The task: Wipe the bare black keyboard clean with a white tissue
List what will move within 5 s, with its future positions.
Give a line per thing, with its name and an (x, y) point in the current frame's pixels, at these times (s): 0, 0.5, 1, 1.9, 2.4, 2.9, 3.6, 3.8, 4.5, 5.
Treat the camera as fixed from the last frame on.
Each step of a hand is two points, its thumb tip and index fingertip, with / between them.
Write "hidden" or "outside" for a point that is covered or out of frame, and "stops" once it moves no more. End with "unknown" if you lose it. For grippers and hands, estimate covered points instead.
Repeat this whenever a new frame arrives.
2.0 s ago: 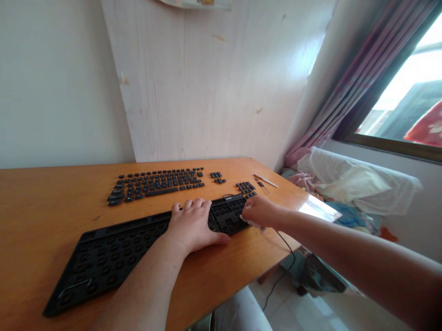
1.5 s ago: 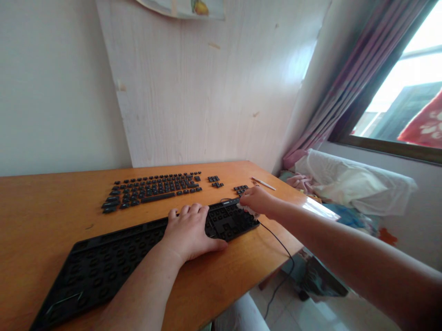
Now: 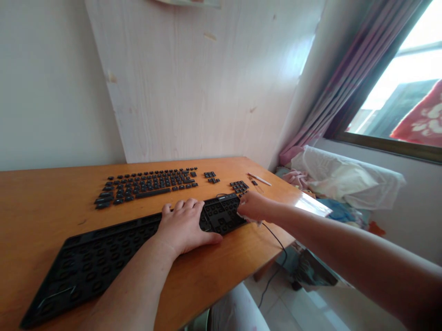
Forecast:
crumpled white tissue: (245, 217) (248, 212) (250, 215) (236, 218) (241, 201) (239, 216) (237, 215) (238, 216) (247, 214) (252, 204)
left hand: (222, 239)/(206, 207) (222, 239)/(206, 207) (221, 212)/(213, 199) (218, 197)/(214, 214) (217, 198)/(213, 212) (210, 205)/(199, 203) (224, 239)/(205, 202) (224, 241)/(205, 202) (226, 240)/(205, 203) (222, 243)/(205, 202)
right hand: (242, 214)/(243, 217) (242, 209)/(243, 210) (237, 200)/(237, 204) (222, 211)/(220, 206) (236, 204)/(236, 207) (240, 219)/(239, 218) (240, 217)/(239, 215) (241, 216)/(241, 216) (252, 215)/(250, 216) (249, 208)/(252, 209)

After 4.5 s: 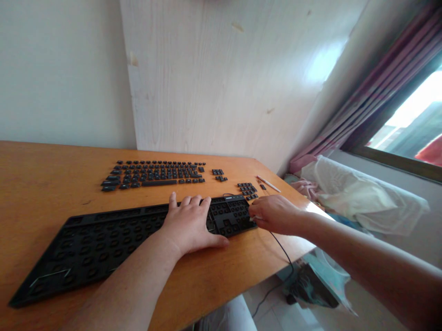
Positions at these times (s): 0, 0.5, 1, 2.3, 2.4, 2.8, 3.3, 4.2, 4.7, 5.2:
crumpled white tissue: (254, 219) (261, 209) (247, 212) (217, 187) (216, 187) (214, 189) (210, 190) (222, 197) (223, 196) (222, 193)
bare black keyboard: (159, 233) (162, 230) (158, 234) (125, 223) (124, 222) (124, 223) (122, 222) stops
left hand: (230, 244)/(212, 200) (226, 245)/(211, 199) (211, 245)/(201, 200) (174, 239)/(170, 195) (173, 237)/(169, 195) (175, 237)/(169, 194) (176, 237)/(169, 193) (175, 235)/(169, 193) stops
right hand: (259, 220)/(257, 221) (258, 213)/(260, 214) (242, 215)/(247, 219) (214, 187)/(214, 189) (213, 187)/(212, 190) (211, 190)/(210, 192) (209, 192)/(208, 193) (220, 201)/(220, 201) (220, 202)/(221, 201) (219, 195)/(219, 195)

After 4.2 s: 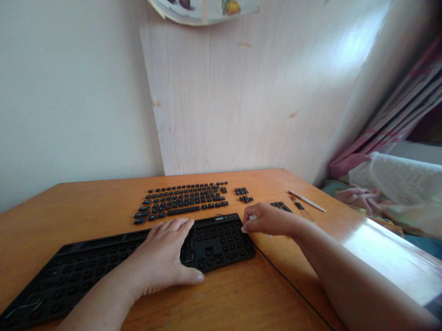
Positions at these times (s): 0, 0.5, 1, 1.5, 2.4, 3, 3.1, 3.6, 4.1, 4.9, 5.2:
crumpled white tissue: (249, 223) (250, 223) (248, 218) (248, 219) (242, 223) (242, 224) (243, 224) (245, 231) (249, 237) (249, 234) (245, 219)
right hand: (247, 230)/(247, 229) (247, 231)/(249, 229) (245, 222)/(245, 221) (250, 227)/(247, 225) (245, 226)/(238, 227) (244, 227)/(239, 227) (245, 228)/(240, 229) (248, 235)/(243, 237) (253, 242)/(247, 245) (251, 241)/(248, 243) (244, 222)/(243, 225)

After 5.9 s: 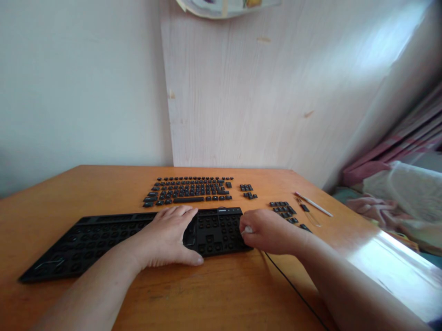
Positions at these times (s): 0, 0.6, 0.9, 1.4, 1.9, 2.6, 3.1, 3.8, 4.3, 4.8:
crumpled white tissue: (247, 230) (249, 238) (246, 217) (236, 214) (238, 220) (243, 234) (246, 239) (238, 215) (239, 222) (243, 233)
right hand: (251, 236)/(246, 238) (256, 244)/(250, 248) (244, 222)/(242, 225) (235, 215)/(232, 217) (238, 222)/(236, 224) (244, 239)/(240, 242) (246, 245)/(242, 249) (236, 216)/(234, 217) (238, 224)/(236, 227) (243, 238)/(239, 241)

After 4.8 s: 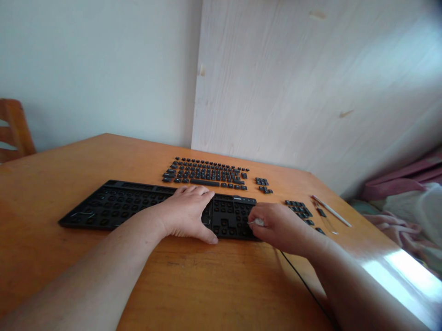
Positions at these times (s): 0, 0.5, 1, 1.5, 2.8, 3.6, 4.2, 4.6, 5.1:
crumpled white tissue: (258, 222) (260, 229) (252, 203) (246, 209) (253, 224) (252, 224) (260, 224) (267, 223) (277, 214)
right hand: (258, 227)/(253, 229) (260, 234)/(255, 237) (248, 204)/(245, 205) (244, 210)/(241, 210) (253, 229)/(248, 231) (252, 229)/(246, 230) (260, 229)/(257, 231) (269, 230)/(263, 231) (277, 220)/(273, 223)

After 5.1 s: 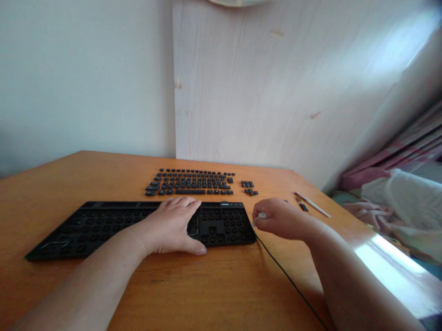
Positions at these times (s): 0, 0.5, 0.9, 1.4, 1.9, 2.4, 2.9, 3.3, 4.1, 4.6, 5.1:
crumpled white tissue: (261, 216) (245, 208) (248, 210) (251, 225) (250, 219) (235, 211) (237, 225) (245, 218) (242, 223) (233, 220) (234, 219)
left hand: (204, 251)/(200, 203) (203, 252)/(199, 202) (204, 252)/(201, 203) (204, 251)/(200, 202) (204, 252)/(200, 203) (205, 253)/(201, 203) (204, 253)/(202, 203) (206, 253)/(200, 204) (226, 214)/(217, 233) (224, 207)/(219, 225) (226, 214)/(221, 225)
right hand: (262, 222)/(258, 225) (244, 209)/(240, 209) (248, 213)/(243, 214) (254, 229)/(248, 231) (250, 225)/(245, 227) (232, 213)/(230, 214) (238, 230)/(233, 231) (235, 217)/(237, 221) (227, 219)/(226, 221) (228, 223)/(221, 223) (226, 217)/(224, 228)

